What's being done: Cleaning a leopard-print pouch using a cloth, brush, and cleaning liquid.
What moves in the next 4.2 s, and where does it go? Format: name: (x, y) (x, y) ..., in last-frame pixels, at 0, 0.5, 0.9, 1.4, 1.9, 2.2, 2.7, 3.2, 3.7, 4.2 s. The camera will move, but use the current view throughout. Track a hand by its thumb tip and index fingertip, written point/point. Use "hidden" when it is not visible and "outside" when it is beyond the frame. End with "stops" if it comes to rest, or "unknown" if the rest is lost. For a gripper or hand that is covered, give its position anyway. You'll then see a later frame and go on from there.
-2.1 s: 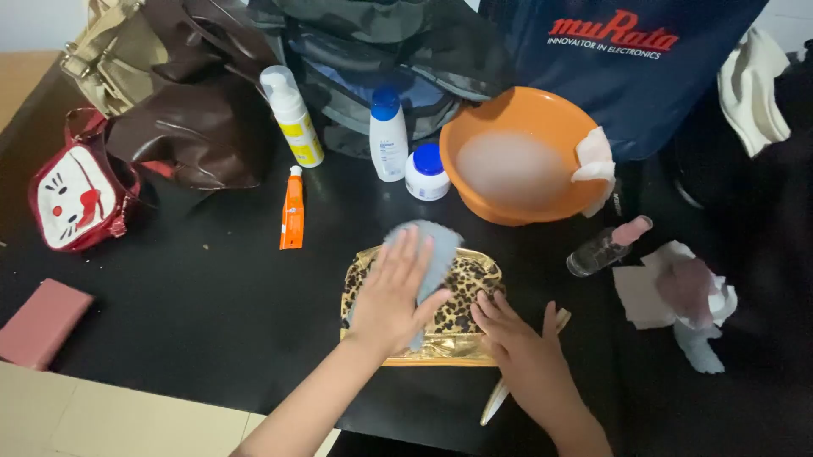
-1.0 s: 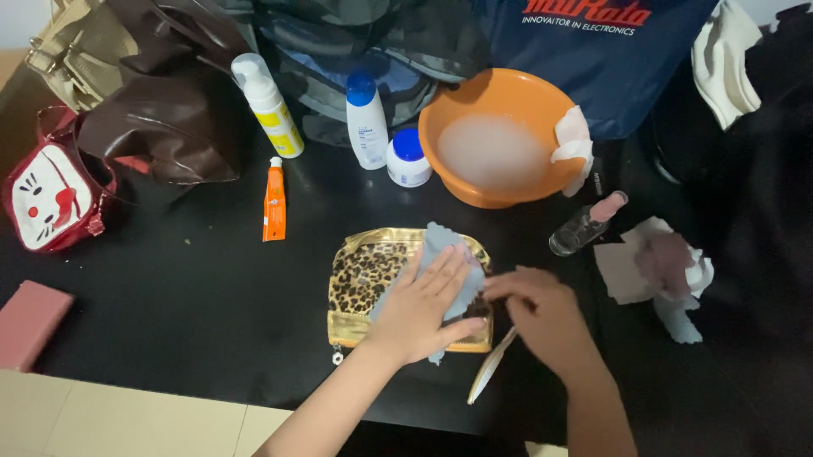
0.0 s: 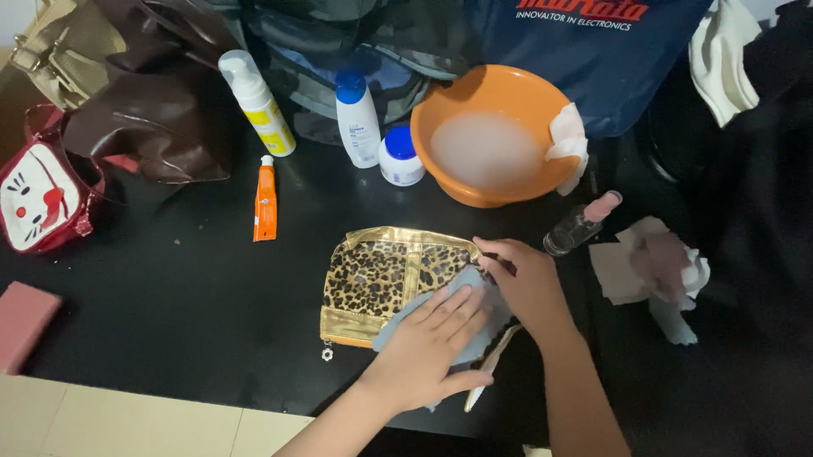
gray and pink scalloped cloth: (446, 321) (376, 296) (435, 285) (383, 287) (382, 301) (435, 285) (382, 285) (357, 303) (399, 276) (348, 309)
left hand: (492, 376)/(488, 311) (418, 345)/(406, 279) (505, 348)/(469, 262) (418, 337)/(423, 278) (465, 345)/(403, 272) (506, 340)/(468, 264) (426, 326)/(428, 273) (433, 322)/(379, 266) (456, 314)/(433, 254) (428, 333)/(369, 273)
right hand: (484, 259)/(472, 240) (486, 260)/(472, 243) (485, 256)/(471, 236) (483, 257)/(474, 237) (484, 260)/(475, 241) (487, 260)/(475, 242) (488, 260)/(475, 242) (482, 260)/(469, 244) (481, 261)/(469, 248) (483, 260)/(494, 258)

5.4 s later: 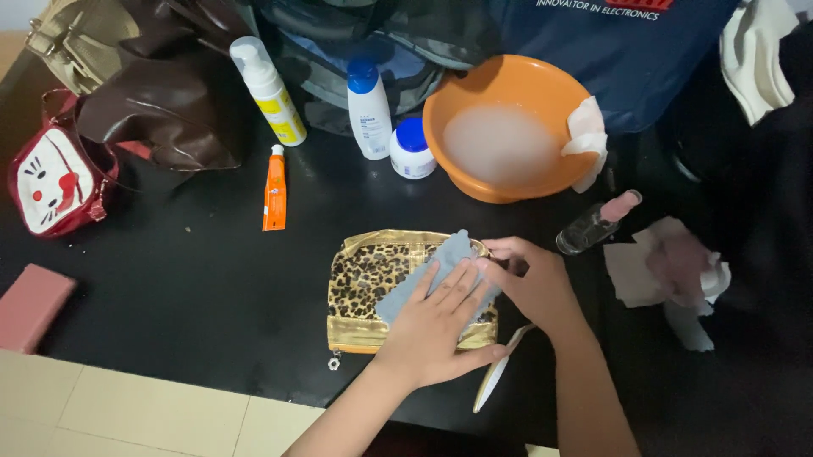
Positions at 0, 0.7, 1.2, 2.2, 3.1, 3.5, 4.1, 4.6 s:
gray and pink scalloped cloth: (438, 286) (431, 328) (360, 298) (381, 276) (380, 273) (429, 316) (387, 274) (449, 311)
left hand: (506, 350)/(494, 274) (456, 390)/(480, 349) (427, 359)/(399, 277) (448, 340)/(429, 262) (453, 325)/(426, 250) (464, 378)/(481, 330) (478, 325)/(424, 245) (504, 407)/(501, 332)

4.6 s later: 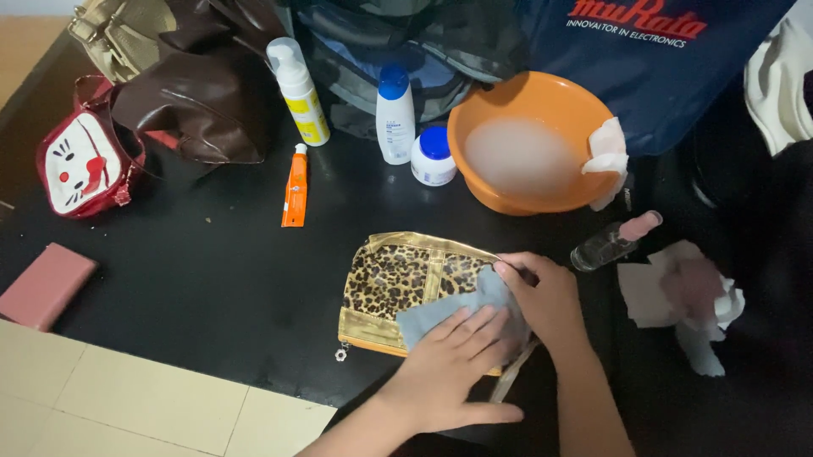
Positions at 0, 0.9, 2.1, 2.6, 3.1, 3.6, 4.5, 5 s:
leopard-print pouch with gold trim: (427, 302) (427, 302) (425, 300) (429, 302) (461, 258) (386, 266) (397, 267) (399, 271)
gray and pink scalloped cloth: (464, 317) (387, 316) (457, 316) (366, 312) (276, 334) (171, 317) (423, 278) (351, 233)
left hand: (516, 417)/(514, 342) (497, 390)/(425, 298) (492, 391)/(499, 323) (399, 376)/(401, 312) (229, 311)/(272, 294) (190, 346)/(123, 299) (463, 326)/(457, 281) (427, 262)/(381, 220)
right hand: (502, 269)/(495, 262) (500, 269)/(496, 261) (502, 268)/(493, 261) (494, 273)/(495, 261) (530, 253)/(541, 245) (478, 298)/(460, 297) (455, 323)/(475, 243) (448, 325)/(474, 244)

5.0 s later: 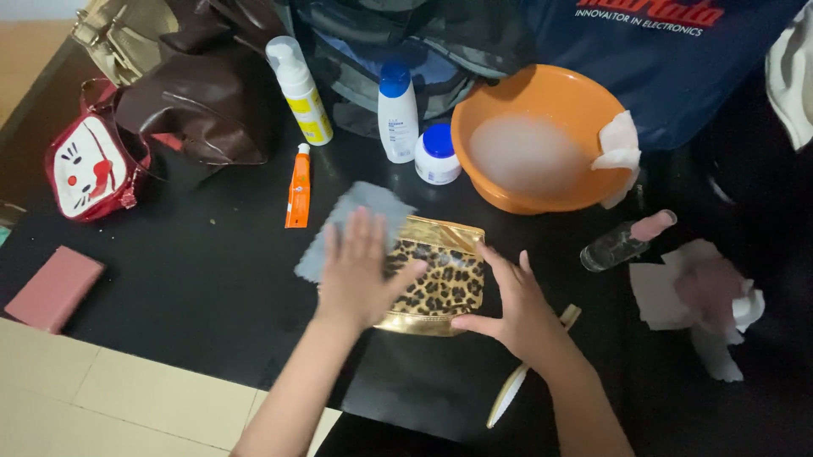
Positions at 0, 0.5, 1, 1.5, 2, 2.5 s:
leopard-print pouch with gold trim: (404, 273) (403, 269) (401, 278) (405, 277) (419, 277) (426, 278)
gray and pink scalloped cloth: (354, 235) (408, 298) (233, 281) (224, 288) stops
left hand: (432, 265)/(386, 221) (405, 337)/(443, 311) (191, 282)/(176, 255) (280, 302)/(285, 250) (293, 281)/(359, 262) (381, 287)/(383, 238)
right hand: (454, 328)/(480, 245) (456, 329)/(490, 235) (444, 320)/(442, 324) (444, 331)/(430, 304) (497, 274)/(510, 265) (510, 344)/(533, 332)

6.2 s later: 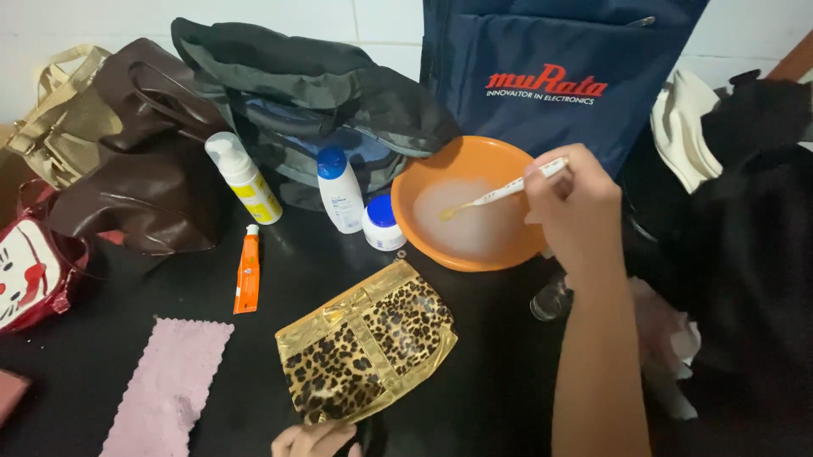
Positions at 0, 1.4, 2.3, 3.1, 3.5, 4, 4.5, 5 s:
white toothbrush: (506, 190) (493, 222) (485, 205) (498, 239) (485, 233) (513, 224) (525, 183) (547, 177)
right hand: (539, 176)/(534, 178) (485, 219)/(471, 226) (488, 206)/(483, 218) (510, 231)/(486, 231) (490, 226)/(473, 225) (525, 221)/(506, 216) (560, 188)/(542, 173) (592, 175)/(572, 168)

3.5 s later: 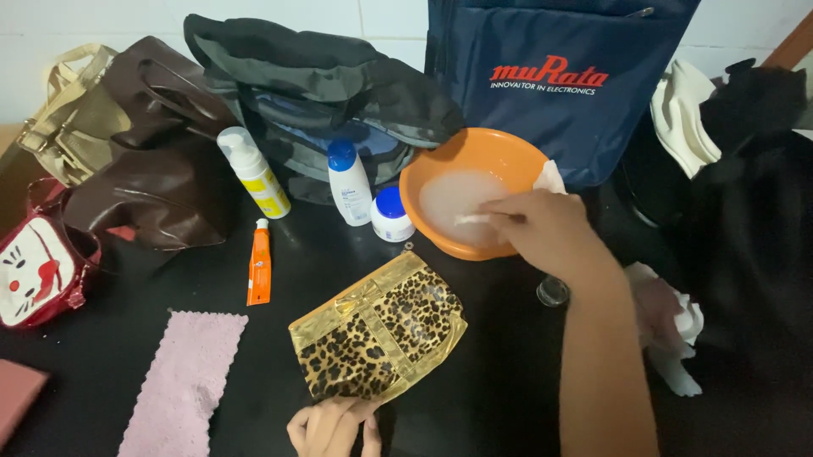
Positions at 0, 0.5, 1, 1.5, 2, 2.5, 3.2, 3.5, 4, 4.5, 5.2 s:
leopard-print pouch with gold trim: (377, 331) (378, 332) (377, 330) (377, 331) (381, 337) (375, 354) (371, 359) (354, 359) (357, 358) stops
white toothbrush: (495, 218) (522, 209) (536, 167) (555, 163) (569, 174) (562, 238) (444, 366) (443, 381) (406, 434) (429, 450) (439, 396)
left hand: (366, 413)/(375, 411) (367, 413)/(379, 411) (368, 419)/(377, 416) (371, 422)/(381, 411) (371, 422)/(390, 408) (316, 425)/(319, 406) (359, 433)/(369, 433) (316, 427)/(325, 413) (338, 422)/(320, 397) (339, 419)/(319, 398) (338, 419)/(319, 404)
right hand: (500, 211)/(483, 212) (534, 206)/(514, 202) (570, 171)/(551, 159) (599, 160)/(579, 154) (608, 162)/(600, 160) (600, 247)/(624, 208) (465, 382)/(462, 361) (462, 404)/(450, 381) outside/(426, 442) outside (453, 436)/(454, 427)

